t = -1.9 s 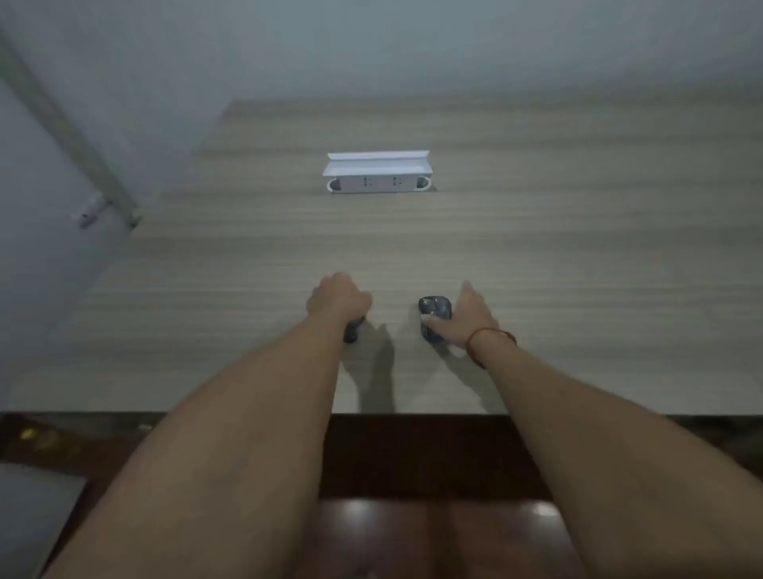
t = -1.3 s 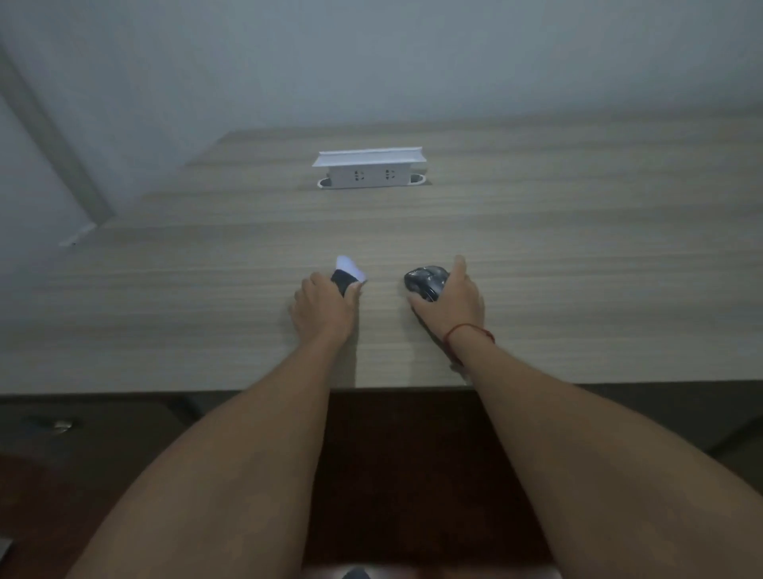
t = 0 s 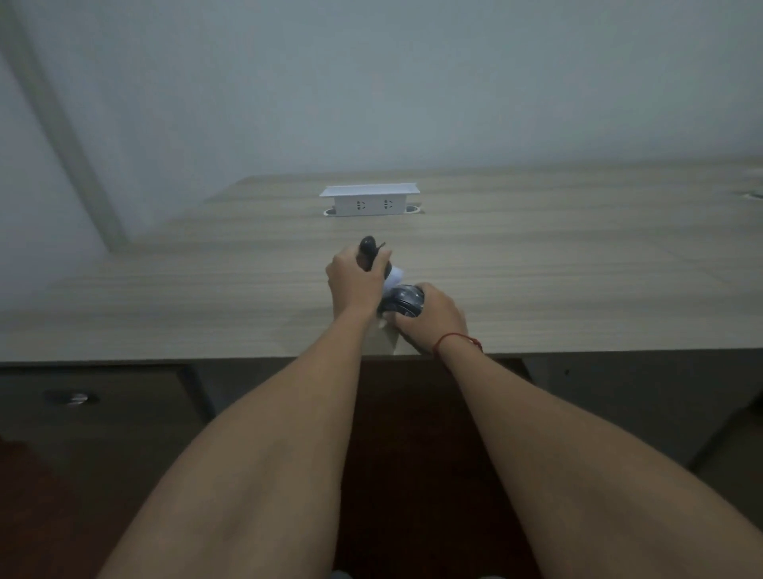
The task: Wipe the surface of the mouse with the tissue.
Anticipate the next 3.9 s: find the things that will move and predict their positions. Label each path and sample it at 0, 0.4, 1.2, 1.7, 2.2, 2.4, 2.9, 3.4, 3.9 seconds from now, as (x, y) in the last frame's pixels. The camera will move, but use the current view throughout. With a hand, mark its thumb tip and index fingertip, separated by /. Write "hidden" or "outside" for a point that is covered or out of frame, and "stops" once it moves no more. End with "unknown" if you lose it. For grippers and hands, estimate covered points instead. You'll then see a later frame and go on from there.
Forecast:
black-handled brush with white head: (379, 263) (382, 273) (389, 275) (377, 273) (365, 284) (378, 273) (382, 292) (388, 301) (386, 302)
left hand: (387, 251)/(375, 265) (386, 265)/(385, 287) (394, 272)/(380, 272) (384, 268)/(363, 266) (376, 281)/(356, 280) (384, 272)/(367, 276) (379, 283)/(372, 290) (388, 291)/(385, 299) (386, 290)/(381, 301)
right hand: (382, 315)/(403, 300) (387, 316)/(403, 304) (386, 315)/(406, 299) (389, 310)/(406, 301) (390, 309)/(410, 299) (389, 307)/(410, 298) (409, 281)/(415, 297) (420, 281)/(427, 293) (419, 285)/(423, 299)

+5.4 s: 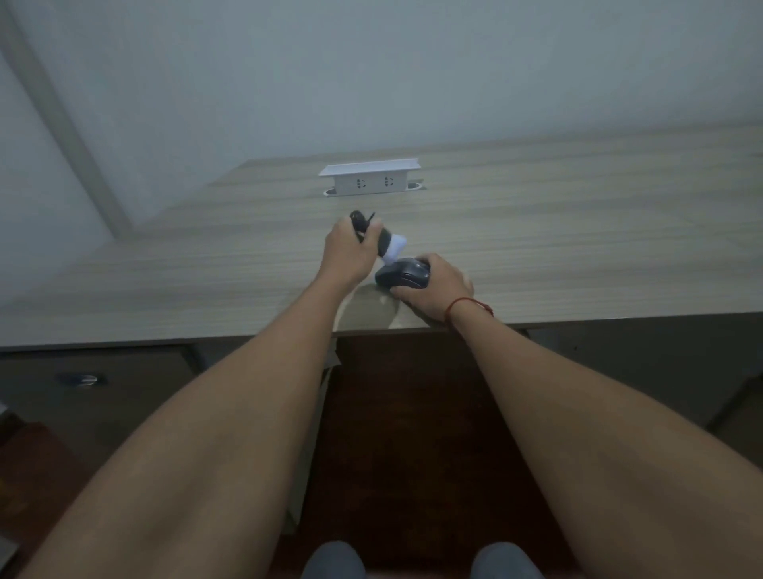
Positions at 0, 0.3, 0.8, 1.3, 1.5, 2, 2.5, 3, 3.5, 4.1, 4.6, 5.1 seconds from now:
dark gray computer mouse: (404, 275) (409, 275) (411, 278) (407, 281) (409, 282) (415, 286) (415, 283) (412, 274) (416, 271) (408, 273) stops
black-handled brush with white head: (377, 236) (382, 247) (381, 254) (379, 242) (371, 252) (375, 264) (386, 252) (374, 263) (383, 250) (371, 261) (375, 251) (377, 248)
left hand: (382, 222)/(370, 235) (387, 233)/(374, 241) (381, 239)/(368, 248) (376, 234)/(363, 239) (372, 237)/(355, 240) (376, 251)/(359, 256) (383, 237)/(371, 247) (380, 248)/(365, 251) (384, 237)/(372, 243) (374, 248)/(363, 253) (380, 241)/(365, 245) (385, 240)/(369, 243)
right hand: (389, 289)/(412, 262) (388, 294)/(409, 266) (394, 298)/(414, 267) (403, 300)/(411, 263) (410, 302)/(412, 263) (445, 284)/(422, 255) (403, 269)/(432, 255) (387, 288)/(420, 259) (387, 285)/(416, 260) (394, 289)/(417, 259) stops

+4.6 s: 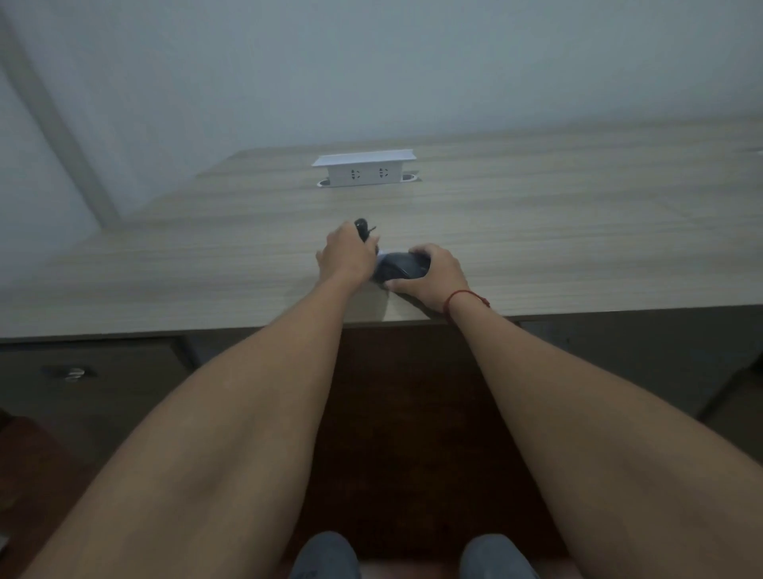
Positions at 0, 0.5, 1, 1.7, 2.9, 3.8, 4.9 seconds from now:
black-handled brush with white head: (368, 242) (371, 240) (387, 223) (368, 253) (386, 267) (370, 253) (393, 239)
left hand: (374, 232)/(359, 237) (379, 231)/(363, 235) (391, 215)/(373, 221) (379, 240)/(364, 247) (389, 257)/(381, 265) (374, 241)/(362, 249) (393, 221)/(384, 232)
right hand: (385, 283)/(407, 250) (385, 283)/(407, 250) (387, 284)/(408, 250) (388, 281)/(414, 250) (415, 247)/(427, 245) (407, 246)/(419, 247) (395, 287)/(414, 249)

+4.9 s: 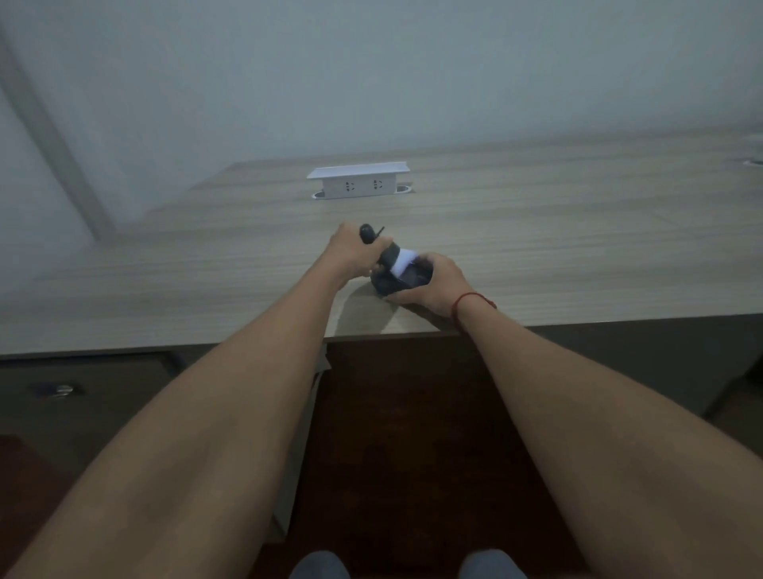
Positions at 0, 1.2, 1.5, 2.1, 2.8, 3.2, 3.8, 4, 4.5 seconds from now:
black-handled brush with white head: (386, 251) (367, 275) (387, 251) (379, 278) (376, 246) (388, 236) (369, 257) (381, 252) (374, 262)
left hand: (386, 234)/(378, 245) (370, 261)/(364, 275) (383, 237)/(380, 249) (377, 264)/(374, 279) (377, 235)/(366, 244) (390, 219)/(382, 234) (383, 241)/(366, 253) (386, 237)/(372, 245) (379, 243)/(361, 255)
right hand: (389, 299)/(407, 261) (439, 252)/(445, 261) (424, 255)/(419, 274) (424, 254)/(418, 270) (382, 287)/(410, 265) (388, 282)/(415, 259) (386, 283)/(419, 258) (386, 284)/(411, 265) (399, 268)/(406, 270)

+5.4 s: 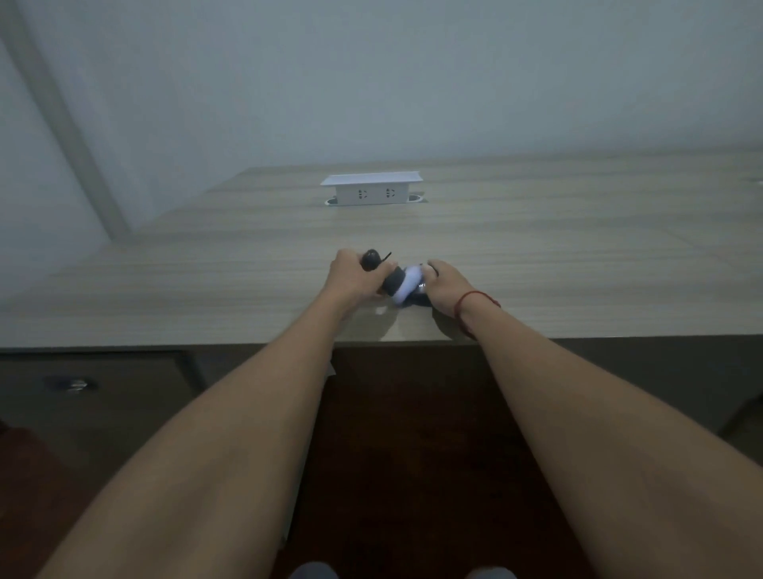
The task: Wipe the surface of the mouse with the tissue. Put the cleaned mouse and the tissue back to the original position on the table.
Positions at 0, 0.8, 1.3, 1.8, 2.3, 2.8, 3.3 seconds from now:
dark gray computer mouse: (421, 290) (422, 285) (426, 276) (424, 275) (422, 277) (440, 266) (444, 254)
black-handled brush with white head: (390, 276) (385, 258) (406, 246) (401, 252) (363, 284) (373, 271) (383, 256)
left hand: (393, 263)/(380, 272) (387, 241)/(376, 253) (415, 234)/(401, 245) (408, 245)/(394, 248) (364, 272)/(329, 280) (387, 269)/(365, 282) (401, 247)/(375, 265)
right hand: (425, 268)/(420, 272) (443, 268)/(441, 266) (407, 285)/(426, 275) (405, 284)/(432, 274) (409, 283)/(431, 276) (425, 267)/(447, 262) (427, 256)/(455, 251)

